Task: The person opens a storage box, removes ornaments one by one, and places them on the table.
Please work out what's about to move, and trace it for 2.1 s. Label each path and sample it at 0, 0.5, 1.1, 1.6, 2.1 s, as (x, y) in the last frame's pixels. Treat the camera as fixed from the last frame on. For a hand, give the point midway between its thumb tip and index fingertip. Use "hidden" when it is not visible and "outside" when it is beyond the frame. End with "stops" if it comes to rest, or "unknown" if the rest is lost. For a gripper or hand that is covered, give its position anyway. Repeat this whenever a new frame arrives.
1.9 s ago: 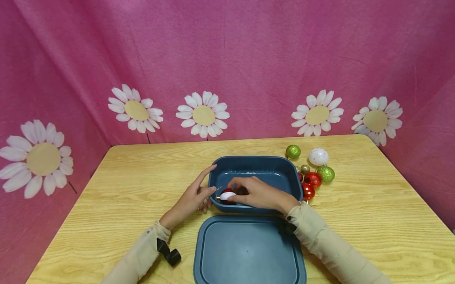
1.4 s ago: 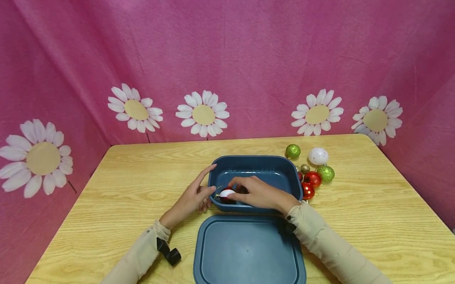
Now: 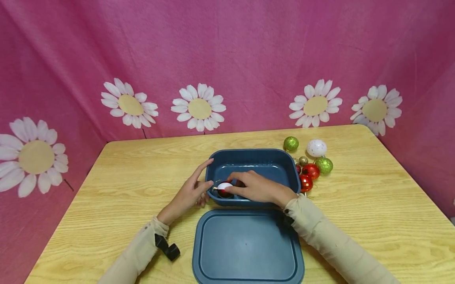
red and white ball ornament: (225, 189) (221, 191) (236, 184) (293, 139) hidden
right hand: (228, 185) (227, 187) (233, 180) (289, 141) unknown

